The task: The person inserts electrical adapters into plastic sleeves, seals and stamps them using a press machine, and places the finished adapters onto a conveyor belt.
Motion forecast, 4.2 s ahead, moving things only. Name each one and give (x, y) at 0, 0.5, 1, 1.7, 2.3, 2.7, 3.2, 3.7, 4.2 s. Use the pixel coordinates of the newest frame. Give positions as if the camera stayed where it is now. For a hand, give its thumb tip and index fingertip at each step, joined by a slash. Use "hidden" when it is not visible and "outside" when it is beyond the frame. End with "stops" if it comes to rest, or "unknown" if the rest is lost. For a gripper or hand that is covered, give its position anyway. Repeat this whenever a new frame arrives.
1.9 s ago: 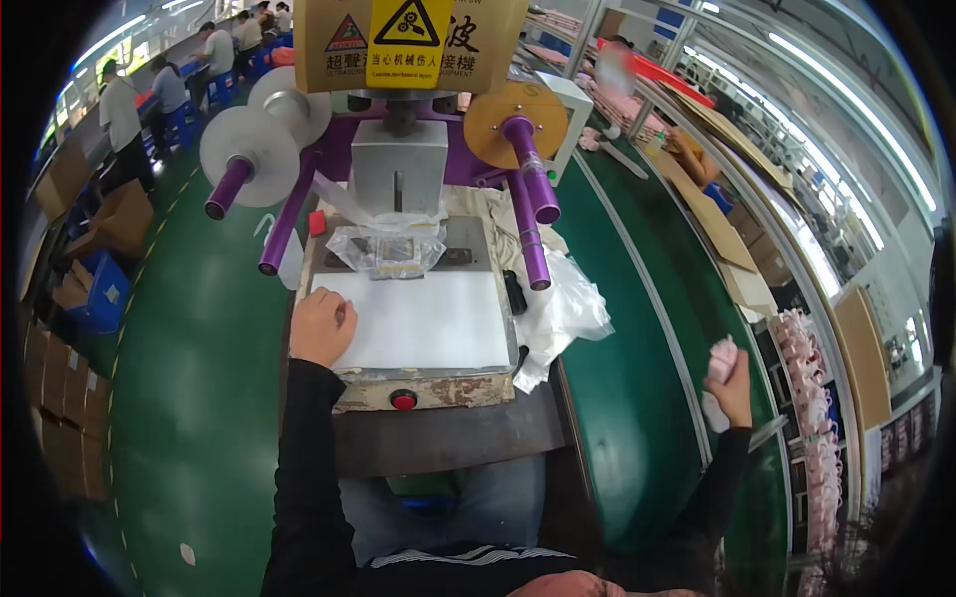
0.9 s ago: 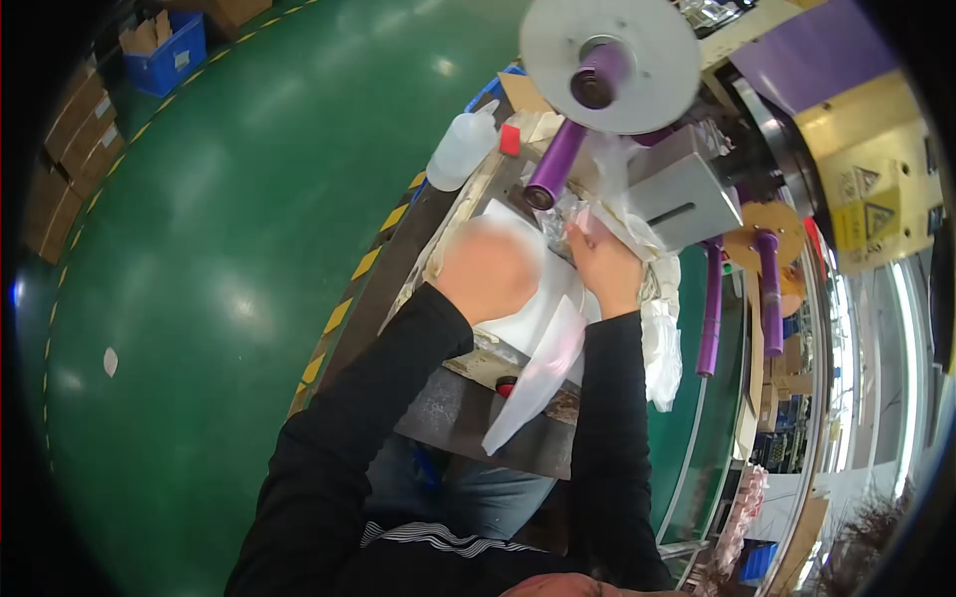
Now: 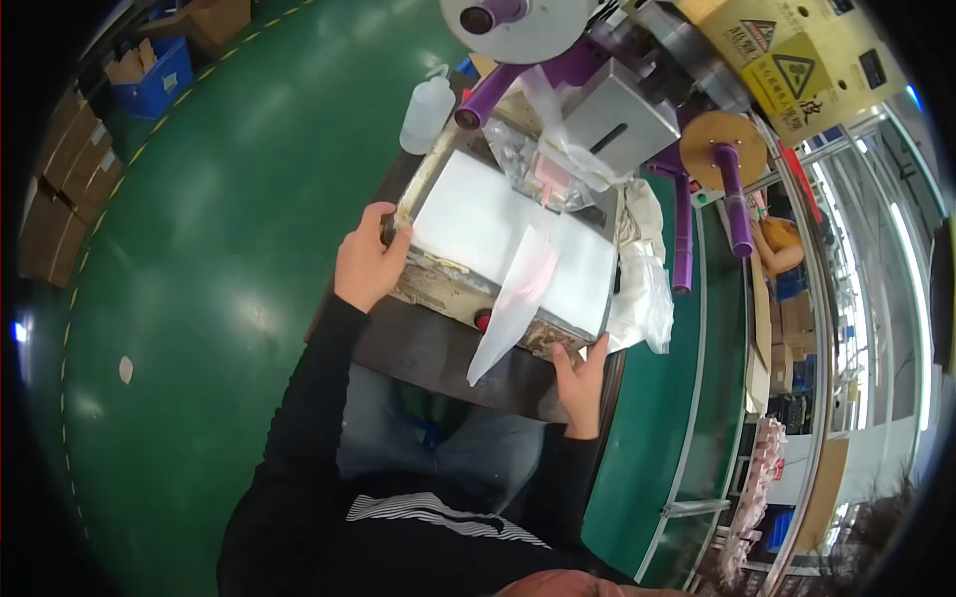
pink adapter with sleeved cable: (553, 181) (553, 181) (563, 180) (725, 417) outside outside hidden hidden hidden
left hand: (404, 236)/(391, 217) (402, 254)/(399, 246) (492, 209)/(478, 204) (495, 215)/(481, 205) (492, 214)/(481, 206) (473, 206)/(466, 200) (490, 207)/(478, 207) stops
right hand: (568, 347)/(595, 330) (559, 361)/(555, 349) (542, 213)/(551, 228) (737, 423)/(725, 414) (707, 440)/(718, 432) (668, 457)/(682, 410) (728, 524)/(732, 503) (736, 529)/(731, 514) (744, 520)/(737, 503)

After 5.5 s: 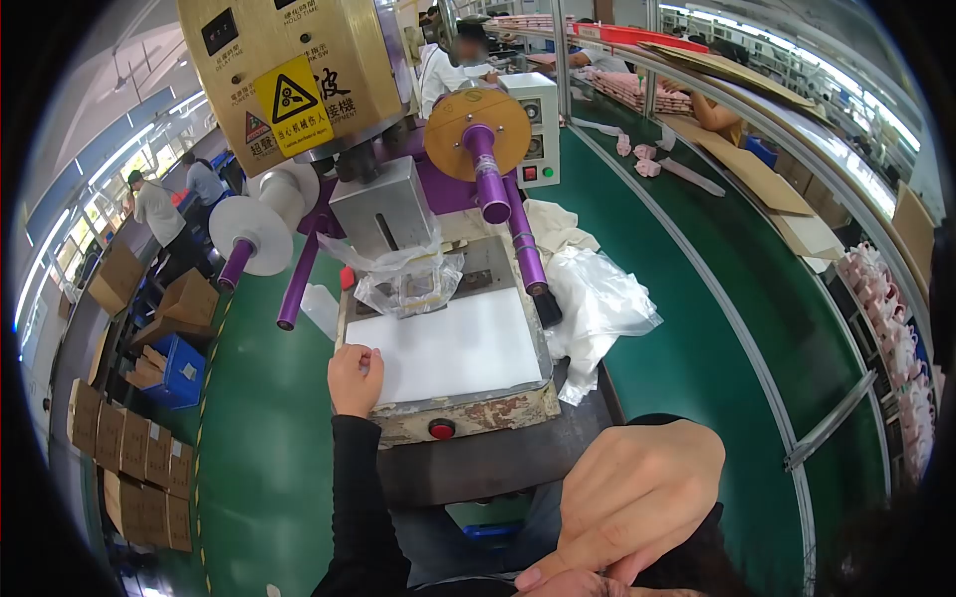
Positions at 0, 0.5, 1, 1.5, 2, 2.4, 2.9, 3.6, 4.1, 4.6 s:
right hand: (644, 566)/(587, 549) (629, 565)/(582, 551) (616, 567)/(579, 544) outside/(588, 571) (570, 494)/(587, 495) (630, 447)/(654, 439) (608, 502)/(638, 468) (554, 487)/(599, 470) outside/(694, 571) (667, 565)/(681, 519)

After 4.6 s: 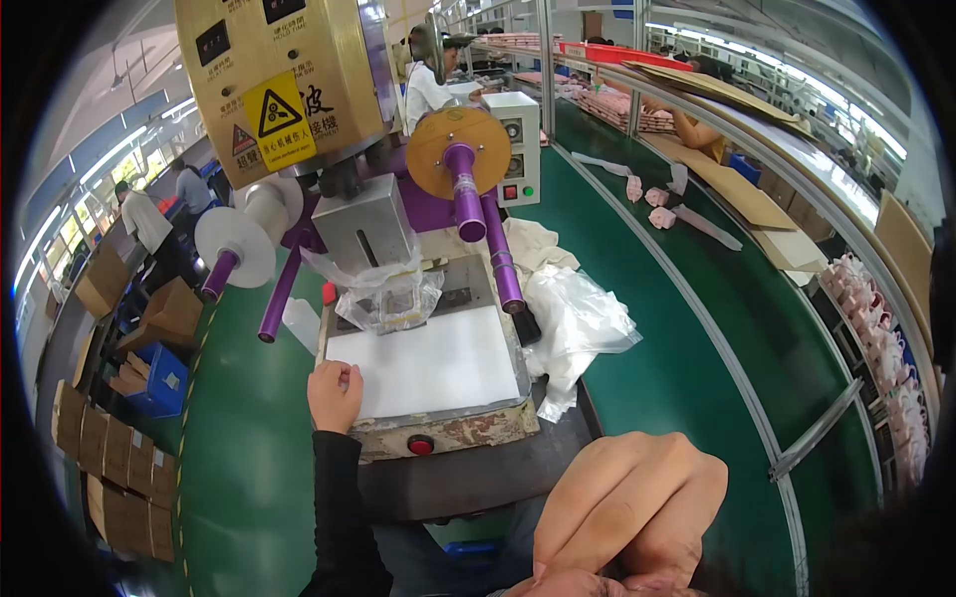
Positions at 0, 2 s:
right hand: (637, 577)/(654, 532) (704, 594)/(675, 547)

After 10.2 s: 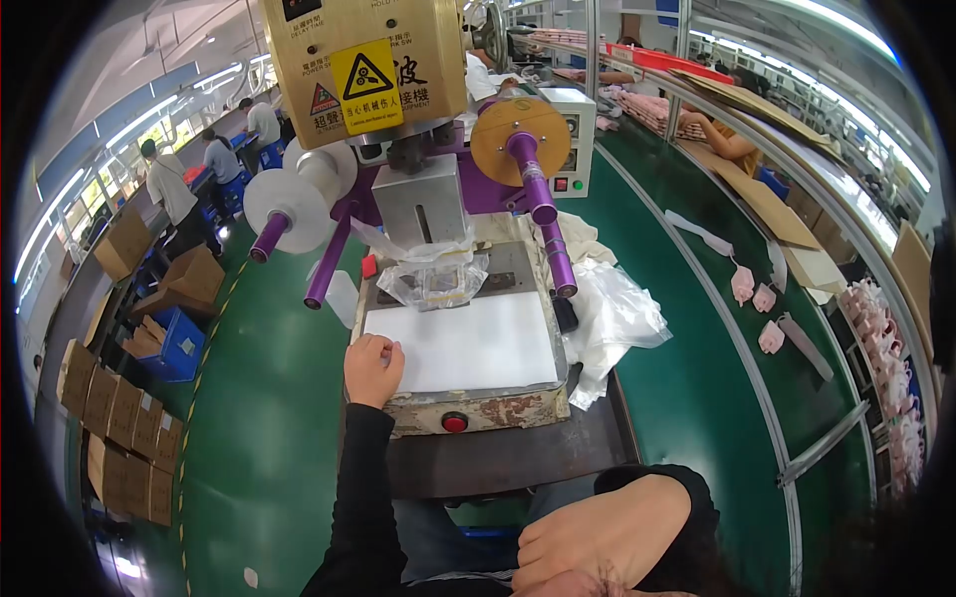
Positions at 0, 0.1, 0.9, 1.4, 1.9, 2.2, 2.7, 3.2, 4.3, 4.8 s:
right hand: outside/(583, 594) outside/(587, 591) outside/(609, 590) outside/(585, 584) (604, 592)/(600, 574) (597, 595)/(579, 577) (604, 589)/(597, 571) (601, 586)/(591, 568) (577, 579)/(584, 552) (588, 581)/(586, 558)

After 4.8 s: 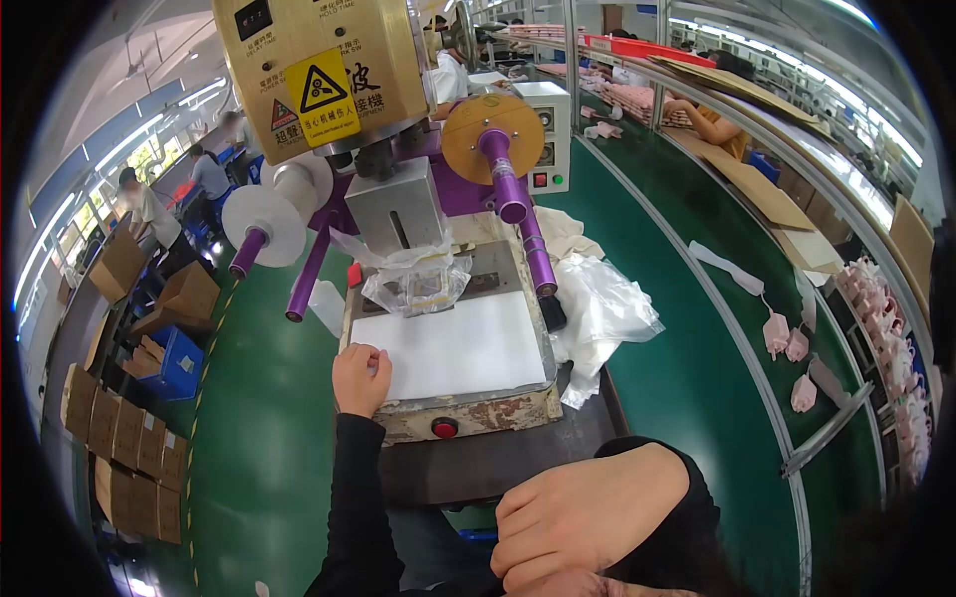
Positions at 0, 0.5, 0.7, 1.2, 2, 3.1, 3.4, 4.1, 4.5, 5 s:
pink adapter with sleeved cable: (804, 394) (804, 394) (804, 394) (803, 398) (492, 348) (410, 287) (418, 293) (418, 293) (418, 293) (416, 282)
pink adapter with sleeved cable: (796, 346) (796, 346) (796, 346) (796, 346) (796, 346) (796, 346) (796, 346) (809, 367) (814, 375) (831, 313)
left hand: (382, 355)/(375, 361) (382, 359)/(375, 364) (384, 358)/(377, 363) (383, 359)/(375, 363) (377, 358)/(367, 360) (378, 360)/(367, 360) (341, 386)/(324, 380) (414, 487)/(410, 488) (467, 473)/(465, 474) (426, 303)/(418, 302)
right hand: (566, 595)/(565, 570) (554, 587)/(529, 570) (636, 449)/(624, 420) (797, 418)/(800, 379) (492, 361)/(491, 339) (402, 306)/(419, 277) (469, 330)/(482, 288) (778, 394)/(785, 370) (797, 387)/(803, 360) (799, 319)/(813, 291)

